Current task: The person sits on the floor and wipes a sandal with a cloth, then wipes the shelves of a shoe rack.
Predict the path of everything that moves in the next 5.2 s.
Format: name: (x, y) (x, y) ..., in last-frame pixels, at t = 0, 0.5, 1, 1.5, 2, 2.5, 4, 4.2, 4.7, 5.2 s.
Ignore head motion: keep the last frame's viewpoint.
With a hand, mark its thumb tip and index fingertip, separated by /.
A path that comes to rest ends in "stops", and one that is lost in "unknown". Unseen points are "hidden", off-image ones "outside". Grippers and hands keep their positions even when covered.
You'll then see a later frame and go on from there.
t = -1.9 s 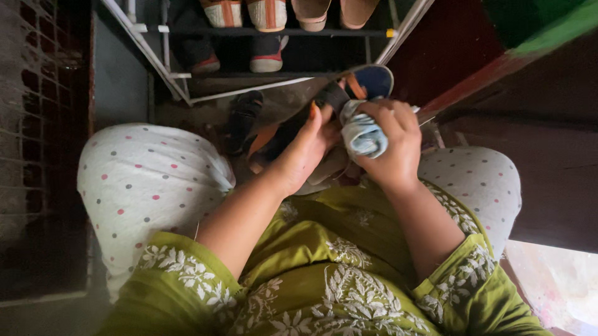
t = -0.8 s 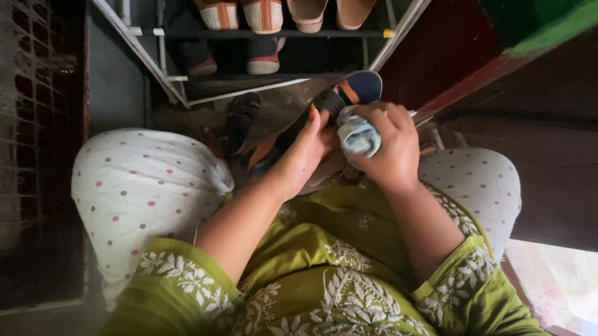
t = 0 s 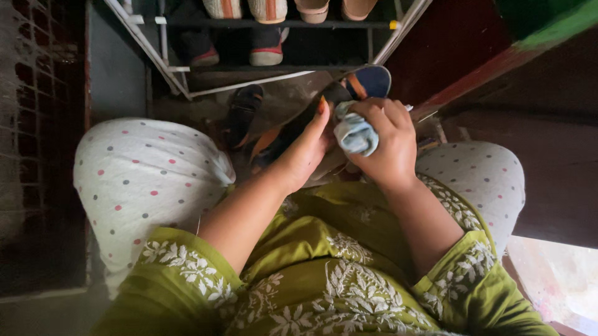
navy sandal with orange straps: (320, 107) (321, 105) (321, 104) (320, 104) (321, 105) (322, 107) (326, 109) (319, 104) (307, 100) (305, 134)
light blue cleaning cloth: (356, 131) (361, 125) (368, 123) (377, 120) (371, 125) (377, 125) (364, 133) (376, 120) (367, 125) (370, 128)
left hand: (319, 103)/(354, 99) (316, 102)/(352, 93) (315, 102)/(346, 91) (317, 104)/(343, 93) (321, 103)/(347, 97) (321, 105)/(351, 97) (323, 105)/(355, 100) (314, 102)/(344, 91) (278, 84)/(314, 81) (290, 100)/(305, 117)
right hand: (347, 135)/(357, 110) (353, 129)/(361, 106) (360, 127)/(367, 103) (365, 121)/(376, 96) (357, 123)/(370, 101) (367, 121)/(376, 98) (357, 135)/(367, 110) (369, 123)/(378, 98) (360, 133)/(375, 106) (363, 136)/(378, 112)

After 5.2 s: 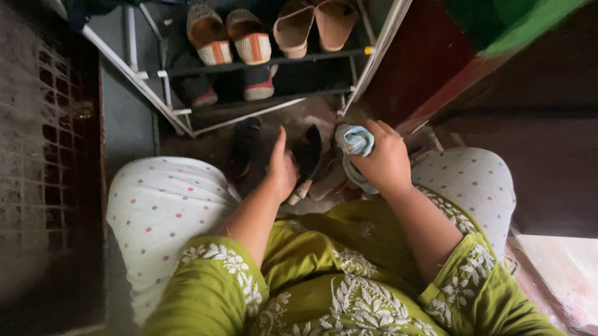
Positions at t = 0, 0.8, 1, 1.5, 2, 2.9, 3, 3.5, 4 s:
light blue cleaning cloth: (355, 145) (344, 97) outside outside hidden outside outside outside outside
left hand: (281, 130)/(299, 141) (250, 89)/(258, 72) outside unknown
right hand: (350, 153)/(360, 129) (339, 102)/(347, 65) outside unknown

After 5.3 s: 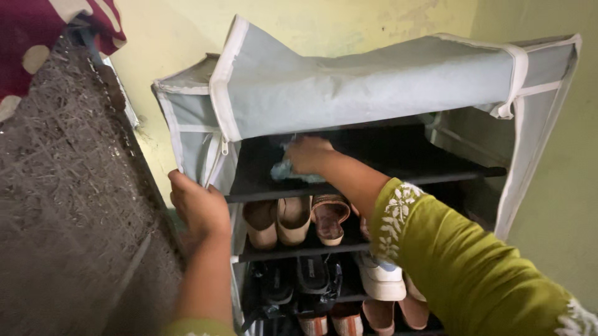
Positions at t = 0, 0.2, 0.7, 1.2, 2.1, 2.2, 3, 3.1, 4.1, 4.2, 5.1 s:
light blue cleaning cloth: (292, 167) (250, 178) (246, 184) (244, 185) (269, 165) (240, 186) (279, 181) (307, 169) (327, 196) (337, 175) (312, 193)
left hand: (210, 188)/(179, 173) (209, 190)/(180, 175) (212, 190)/(183, 175) (211, 191)/(183, 177) (209, 195)/(184, 183) (211, 196)/(184, 183) (205, 200)/(182, 187) (205, 201)/(182, 189) (202, 196)/(178, 184) (201, 195)/(177, 183) (240, 211)/(236, 200)
right hand: (292, 173)/(285, 162) (257, 187)/(245, 170) (256, 195)/(236, 181) (257, 194)/(238, 188) (280, 168)/(263, 155) (260, 197)/(239, 188) (290, 184)/(269, 180) (297, 171)/(298, 159) (331, 221)/(310, 190) (329, 209)/(313, 175) (310, 222)/(297, 186)

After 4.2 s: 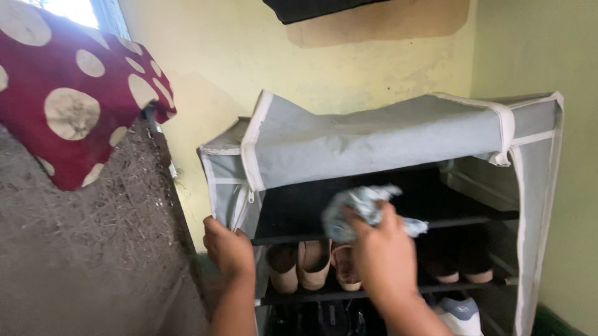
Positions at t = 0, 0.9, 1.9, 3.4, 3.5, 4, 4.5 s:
light blue cleaning cloth: (362, 211) (339, 228) (308, 232) (353, 227) (351, 229) (353, 227) (382, 224)
left hand: (236, 231)/(216, 220) (272, 246)/(268, 234) (264, 242)/(260, 232) (315, 252)/(312, 254) (320, 251)/(318, 252) (320, 241)/(313, 235) (319, 238)/(310, 230)
right hand: (356, 243)/(339, 211) (338, 255)/(325, 221) (297, 260)/(287, 229) (336, 256)/(335, 222) (334, 256)/(331, 223) (336, 249)/(335, 223) (364, 247)/(366, 216)

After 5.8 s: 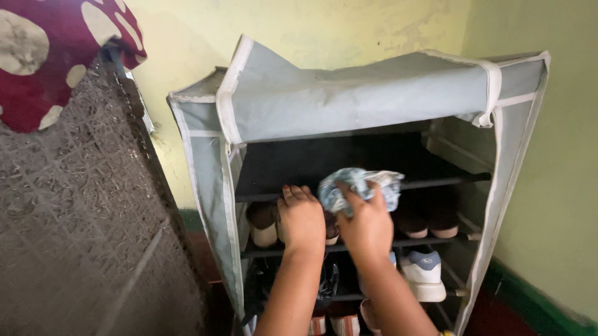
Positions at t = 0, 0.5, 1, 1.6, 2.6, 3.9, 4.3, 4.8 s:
light blue cleaning cloth: (358, 189) (371, 186) (385, 191) (386, 184) (388, 186) (408, 186) (402, 192) (378, 197)
right hand: (340, 216)/(340, 183) (350, 210)/(353, 178) (365, 214)/(370, 180) (365, 208)/(369, 174) (370, 213)/(372, 177) (386, 210)/(390, 178) (389, 217)/(388, 184) (366, 227)/(362, 193)

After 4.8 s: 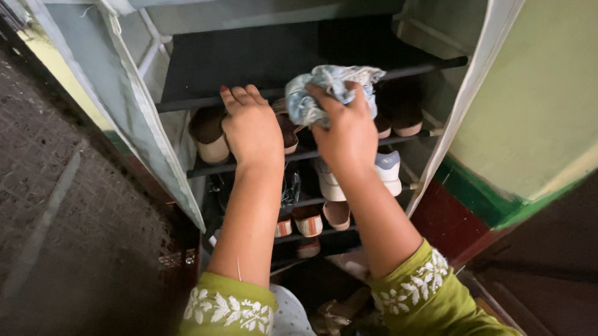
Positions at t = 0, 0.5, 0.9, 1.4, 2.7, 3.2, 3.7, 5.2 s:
light blue cleaning cloth: (331, 91) (312, 98) (366, 90) (367, 89) (359, 89) (338, 91) (323, 96) (396, 62)
right hand: (316, 131)/(311, 87) (299, 135)/(291, 91) (341, 124)/(345, 81) (344, 121)/(348, 79) (337, 126)/(340, 79) (324, 130)/(323, 84) (313, 133)/(305, 88) (383, 99)/(382, 58)

